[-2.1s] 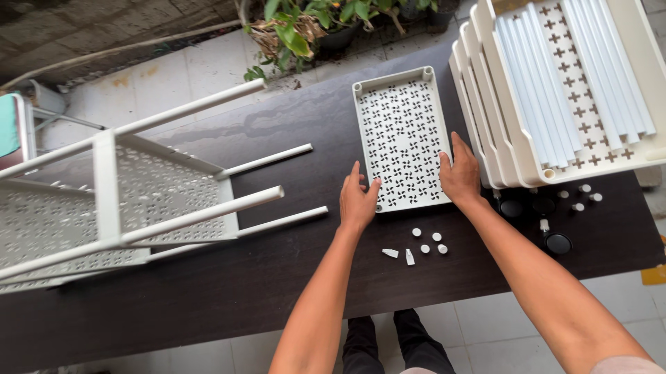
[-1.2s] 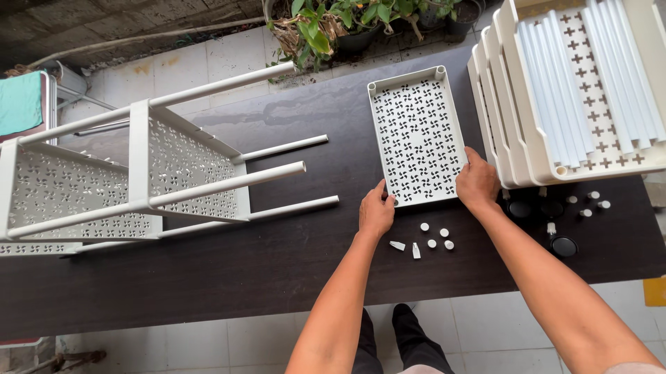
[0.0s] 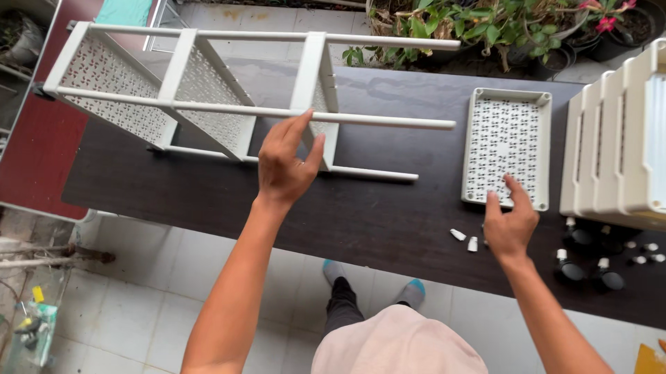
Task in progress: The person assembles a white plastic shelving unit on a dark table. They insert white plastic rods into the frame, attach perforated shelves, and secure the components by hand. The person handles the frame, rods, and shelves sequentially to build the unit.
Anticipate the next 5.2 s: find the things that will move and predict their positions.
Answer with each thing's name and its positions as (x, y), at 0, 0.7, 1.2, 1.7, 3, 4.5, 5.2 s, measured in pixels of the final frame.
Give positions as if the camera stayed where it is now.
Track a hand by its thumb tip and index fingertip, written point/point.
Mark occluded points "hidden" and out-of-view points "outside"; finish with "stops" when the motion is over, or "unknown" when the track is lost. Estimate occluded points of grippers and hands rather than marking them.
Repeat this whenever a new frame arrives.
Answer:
white three-tier shelf frame: (198, 102) (198, 102) (210, 96) (209, 98) (207, 97) (206, 92) (216, 78)
white plastic rod: (385, 121) (385, 121) (401, 128) (403, 130) (410, 134) (515, 128) (525, 151)
left hand: (319, 140)/(311, 116) (346, 133)/(334, 90) (332, 146)/(323, 85) (332, 145)/(306, 131) (330, 148)/(310, 136) (329, 144)/(295, 132) (354, 97)/(337, 71)
right hand: (492, 193)/(507, 177) (431, 116)/(441, 89) (344, 127)/(363, 135) (339, 130)/(365, 150) (358, 143)/(386, 147) (512, 156)/(514, 153) (517, 171)/(526, 167)

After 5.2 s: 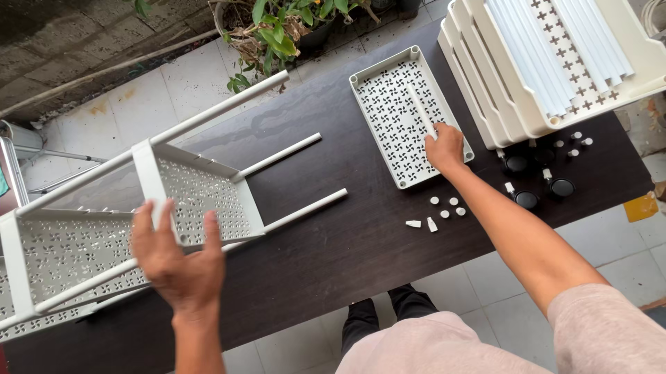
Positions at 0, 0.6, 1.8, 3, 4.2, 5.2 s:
white three-tier shelf frame: (73, 249) (73, 249) (73, 249) (68, 268) (87, 253) (84, 253)
white plastic rod: (424, 114) (418, 115) (422, 100) (430, 106) stops
white plastic rod: (220, 109) (220, 109) (220, 109) (220, 109) (240, 109) (240, 105)
left hand: (210, 212)/(171, 203) (404, 182)/(385, 166) (392, 175)/(368, 156) (151, 163)/(120, 143) (164, 164)/(153, 148) (153, 160)/(130, 139)
right hand: (427, 135)/(434, 126) (430, 140)/(434, 133) (425, 142)/(430, 123) (320, 147)/(322, 129) (191, 148)/(224, 135) (262, 125)/(266, 123)

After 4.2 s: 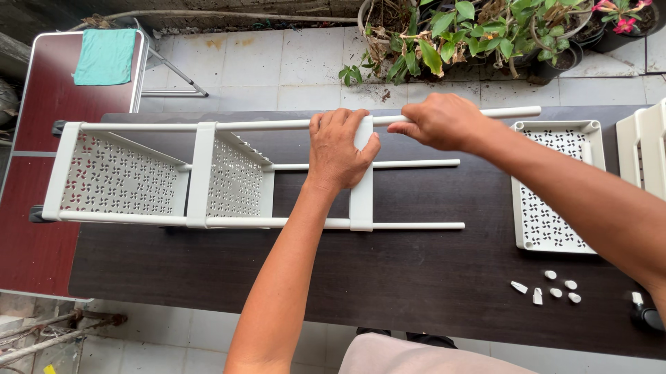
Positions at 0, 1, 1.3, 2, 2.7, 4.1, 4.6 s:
white three-tier shelf frame: (221, 177) (215, 174) (213, 163) (213, 163) (213, 163) (213, 163) (223, 176)
white plastic rod: (458, 116) (469, 115) (490, 160) (594, 193) (583, 179) (580, 212) (580, 212)
left hand: (376, 137)/(366, 116) (380, 131)/(364, 101) (494, 164)/(478, 140) (585, 184)/(577, 176) (550, 199)/(538, 183) (386, 221)/(368, 197) (353, 223)/(343, 205)
right hand: (390, 131)/(417, 131) (485, 143)/(480, 141) (497, 207)/(484, 197) (591, 238)/(591, 234) (566, 214)/(574, 215) (521, 216)/(532, 199) (380, 239)/(389, 212)

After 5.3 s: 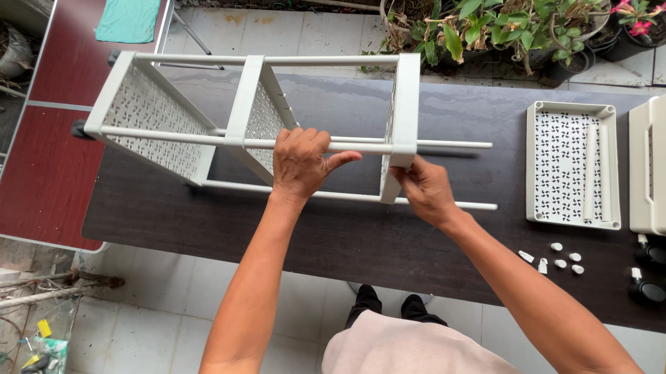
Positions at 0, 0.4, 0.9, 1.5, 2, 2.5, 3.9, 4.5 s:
white three-tier shelf frame: (258, 123) (262, 161) (271, 159) (273, 139) (277, 134) stops
white plastic rod: (450, 204) (472, 240) (477, 233) (474, 201) (473, 190) (470, 196) (467, 206) (465, 208)
white plastic rod: (452, 144) (456, 190) (452, 202) (448, 197) (454, 197) hidden hidden hidden
left hand: (361, 160)/(317, 160) (371, 131)/(325, 137) (372, 95)/(346, 81) (385, 201)/(365, 198) (391, 197)/(359, 201) (392, 201)/(359, 204) (386, 203)/(352, 207) (383, 205)/(350, 207)
right hand: (394, 170)/(390, 163) (411, 168)/(410, 171) (413, 164)/(408, 167) (403, 127)/(402, 134) (405, 140)/(408, 137) (428, 195)/(451, 212) (452, 201)/(482, 221) (457, 201)/(478, 223)

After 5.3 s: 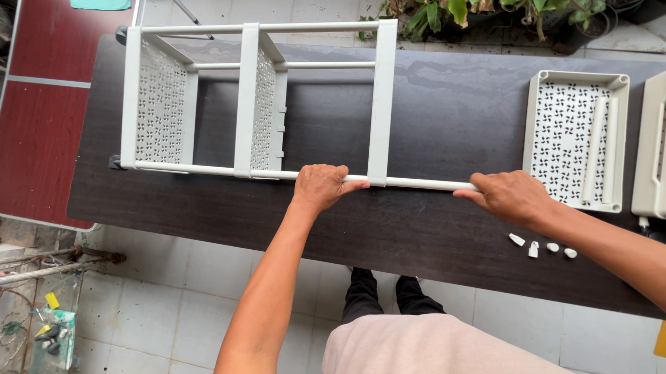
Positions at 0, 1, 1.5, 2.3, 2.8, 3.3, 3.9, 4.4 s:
white plastic rod: (458, 186) (476, 175) (458, 151) (610, 169) (632, 147) (590, 139) (599, 136) (609, 154)
left hand: (369, 186)/(333, 188) (365, 184)/(329, 184) (388, 154)/(374, 139) (614, 137)/(608, 139) (619, 136)/(607, 121) (574, 143)/(562, 133) (589, 143)/(573, 129) (494, 174)/(488, 150)
right hand: (459, 196)/(486, 200) (479, 186)/(507, 188) (471, 183)/(462, 195) (579, 235)/(572, 226) (607, 200)/(604, 197) (568, 182)/(573, 185) (569, 186)/(583, 178) (557, 212)/(563, 204)

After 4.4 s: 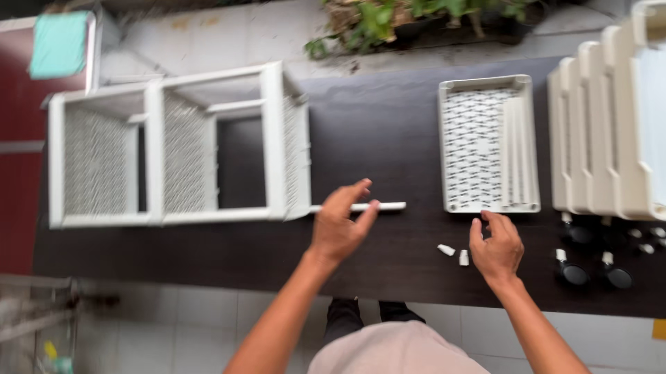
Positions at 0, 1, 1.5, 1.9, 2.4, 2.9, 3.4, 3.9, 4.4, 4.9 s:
white three-tier shelf frame: (175, 151) (202, 151) (196, 159) (182, 158) (174, 140) (174, 145) (168, 145) stops
white plastic rod: (359, 207) (359, 207) (400, 225) (403, 220) (410, 182) (407, 144) (408, 136) (415, 143) (416, 141) (410, 142)
left hand: (376, 203)/(367, 180) (318, 221)/(305, 180) (325, 206)/(313, 158) (313, 171)/(283, 121) (296, 201)/(266, 202) (297, 182)/(263, 179) (295, 169)/(265, 172) stops
right hand: (476, 223)/(483, 214) (337, 226)/(344, 208) (319, 225)/(326, 230) (312, 210)/(324, 217) (302, 169)/(316, 182) (294, 131)/(308, 153) (350, 148)/(384, 170) (364, 159)/(394, 171) (365, 165)/(394, 164) (328, 161)/(364, 169)

